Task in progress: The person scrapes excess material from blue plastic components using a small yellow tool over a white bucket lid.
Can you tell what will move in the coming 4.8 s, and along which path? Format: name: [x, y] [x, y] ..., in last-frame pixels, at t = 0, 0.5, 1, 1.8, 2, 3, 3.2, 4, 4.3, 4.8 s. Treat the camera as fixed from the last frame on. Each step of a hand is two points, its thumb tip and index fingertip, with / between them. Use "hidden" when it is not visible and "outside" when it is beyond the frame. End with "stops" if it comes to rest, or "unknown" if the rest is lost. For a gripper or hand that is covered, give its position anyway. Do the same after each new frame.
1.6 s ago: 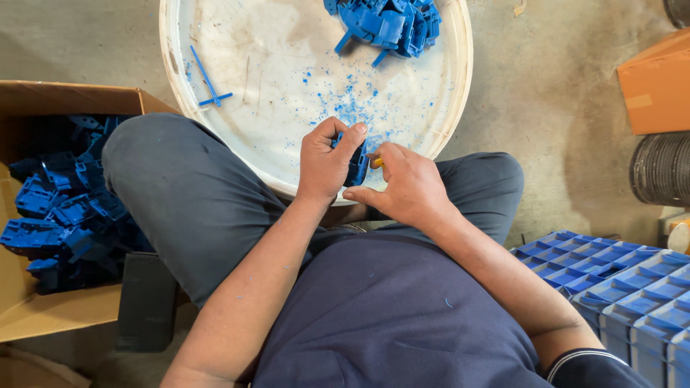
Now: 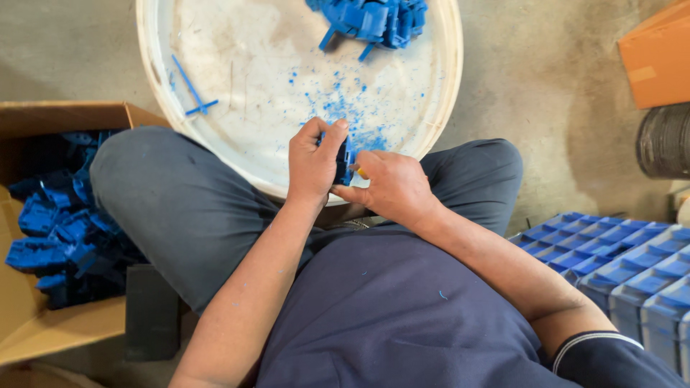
blue plastic component: [342, 162] [334, 160] [328, 159] [340, 161] [342, 160] [343, 147] [342, 150] [342, 163] stops
small yellow scraping tool: [362, 171] [368, 156] [383, 178] [364, 173] [365, 176] [373, 168] [372, 175] [374, 146] [369, 171] [382, 164]
right hand: [337, 192]/[361, 176] [337, 178]/[338, 157] [334, 191]/[351, 179] [336, 190]/[365, 175] [338, 191]/[369, 178] [349, 168]/[374, 179] [355, 174]/[373, 179] [356, 147]/[363, 147] [356, 173]/[361, 174] [361, 165]/[373, 159]

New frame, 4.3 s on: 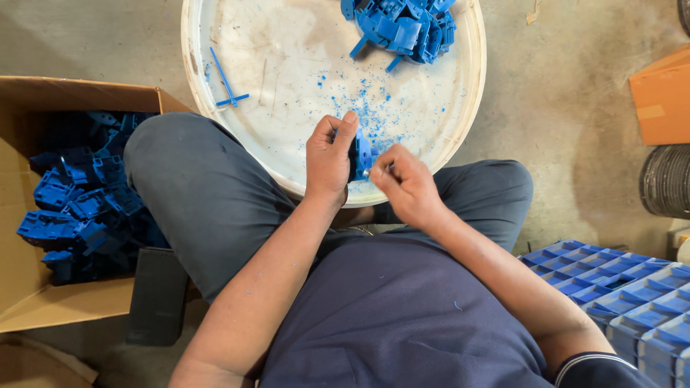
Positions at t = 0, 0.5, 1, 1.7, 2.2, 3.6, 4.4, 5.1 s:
small yellow scraping tool: [388, 170] [402, 164] [398, 165] [392, 168] [382, 167] [381, 166] [381, 166] [382, 184]
left hand: [352, 117]/[349, 140] [357, 118]/[352, 142] [371, 127]/[361, 147] [348, 114]/[347, 137] [347, 114]/[348, 136] [348, 114]/[349, 137] [351, 115]/[351, 138] [359, 118]/[354, 139]
right hand: [375, 172]/[380, 173] [382, 163]/[394, 159] [381, 168]/[392, 164] [376, 175]/[381, 167] [357, 182]/[377, 169] [358, 180]/[377, 166] [356, 182]/[378, 166] [356, 189]/[383, 189]

